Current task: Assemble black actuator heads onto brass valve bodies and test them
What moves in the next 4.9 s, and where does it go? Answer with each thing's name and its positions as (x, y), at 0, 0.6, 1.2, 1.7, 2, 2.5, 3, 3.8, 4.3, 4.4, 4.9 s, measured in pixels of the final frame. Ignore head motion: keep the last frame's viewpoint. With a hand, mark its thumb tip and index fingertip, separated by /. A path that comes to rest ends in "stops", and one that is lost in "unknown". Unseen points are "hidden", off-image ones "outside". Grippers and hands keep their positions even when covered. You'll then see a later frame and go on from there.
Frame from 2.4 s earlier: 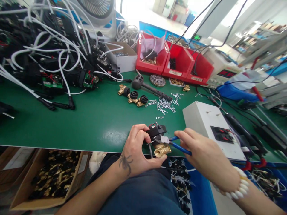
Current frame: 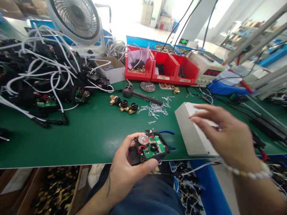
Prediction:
black actuator with brass valve attached: (150, 149) (156, 156) (158, 153) (158, 153) (158, 153) (158, 153) (154, 152) (154, 151) (151, 148) stops
left hand: (158, 158)/(147, 135) (168, 177)/(154, 139) (149, 142)/(156, 141) (148, 142)/(156, 139) (152, 146)/(154, 139) (168, 165)/(152, 138) (145, 141)/(153, 141) (144, 139)/(153, 139) (141, 137)/(150, 137) (140, 137)/(150, 138) (137, 138)/(153, 141)
right hand: (192, 116)/(193, 104) (193, 109)/(192, 107) (193, 105)/(192, 107) (194, 104)/(192, 107) (193, 104)/(194, 108) (197, 103)/(197, 111) (197, 103)/(197, 111) (195, 102)/(197, 111) (205, 98)/(199, 112) (204, 98)/(198, 111) (201, 98)/(194, 109)

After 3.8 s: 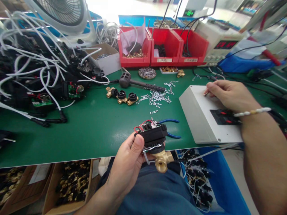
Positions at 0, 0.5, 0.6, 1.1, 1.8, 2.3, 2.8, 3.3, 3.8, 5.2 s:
black actuator with brass valve attached: (154, 143) (151, 140) (151, 141) (150, 142) (149, 140) (149, 140) (148, 140) (149, 141) (137, 148) (151, 134)
left hand: (141, 131)/(153, 130) (139, 128)/(149, 128) (137, 129)/(150, 129) (135, 130)/(152, 132) (134, 128)/(152, 131) (134, 129)/(152, 131) (134, 129)/(152, 131) (134, 129)/(153, 131) (142, 136)/(154, 140) (153, 145)/(139, 119)
right hand: (203, 83)/(205, 93) (217, 75)/(208, 94) (216, 75)/(207, 94) (211, 76)/(203, 92) (198, 85)/(202, 90) (198, 85)/(202, 89) (201, 88)/(202, 89) (200, 87)/(202, 89) (201, 89)/(202, 90) unknown

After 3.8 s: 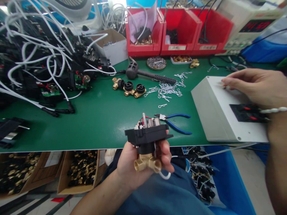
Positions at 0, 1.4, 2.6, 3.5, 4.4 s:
black actuator with brass valve attached: (147, 142) (164, 127) (157, 132) (159, 137) (226, 192)
left hand: (153, 129)/(167, 135) (168, 140)/(149, 112) (142, 122)/(155, 118) (143, 123)/(157, 118) (222, 210)/(219, 178)

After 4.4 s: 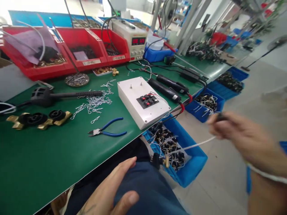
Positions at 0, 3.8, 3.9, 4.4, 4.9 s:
white test cable with black connector: hidden (137, 137) (136, 137) (127, 138) (130, 139)
left hand: (136, 188)/(137, 161) outside outside/(85, 211) (69, 199)/(76, 191) (71, 198)/(77, 188)
right hand: (197, 124)/(193, 133) (106, 167)/(101, 163) (105, 167)/(101, 164) (102, 165)/(98, 164) (103, 169)/(98, 167)

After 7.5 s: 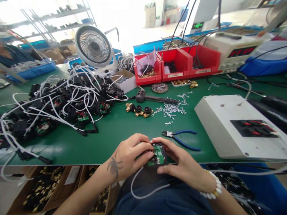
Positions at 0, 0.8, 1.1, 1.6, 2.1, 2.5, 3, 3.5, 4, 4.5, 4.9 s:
black actuator head with white cable: (156, 155) (153, 142) (153, 142) (155, 142) (146, 139) (153, 146) (161, 137) (166, 146) (152, 138) (157, 139) (157, 140)
brass valve body with black collar: (130, 107) (124, 123) (140, 152) (177, 165) (166, 167) (164, 174) (166, 156) (173, 169) (159, 150) (164, 153) (164, 154)
small metal cotter pin: (169, 123) (169, 123) (169, 123) (169, 123) (169, 123) (169, 123) (169, 123) (169, 123) (166, 124) (165, 121) (161, 143)
left hand: (151, 152)/(154, 150) (128, 125)/(127, 117) (150, 157)/(140, 145) (157, 148)/(152, 134) (134, 134)/(143, 125) (152, 154)/(148, 127) (173, 170)/(151, 128) (172, 177)/(162, 141) (161, 156)/(148, 132) (166, 161)/(152, 133) (168, 159)/(154, 131)
right hand: (154, 170)/(151, 140) (161, 152)/(161, 140) (146, 172)/(149, 146) (178, 177)/(173, 153) (171, 185)/(163, 154) (171, 176)/(160, 159) (171, 153)/(164, 144) (187, 143)/(169, 136) (169, 123)/(167, 124) (168, 124)/(165, 123) (162, 140)/(160, 140)

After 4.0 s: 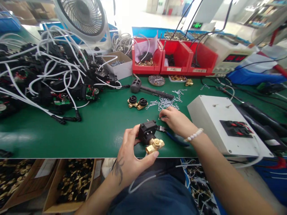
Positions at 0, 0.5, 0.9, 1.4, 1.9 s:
black actuator head with white cable: (148, 131) (153, 133) (153, 134) stops
small metal cotter pin: (160, 118) (160, 115) (156, 137) (155, 138) (154, 139)
left hand: (155, 151)/(143, 125) (159, 155)/(148, 126) (162, 154)/(151, 125) stops
right hand: (164, 117)/(161, 118) (163, 118)/(160, 117) (159, 134)/(157, 134) (161, 134)/(157, 136) (161, 137)/(156, 138)

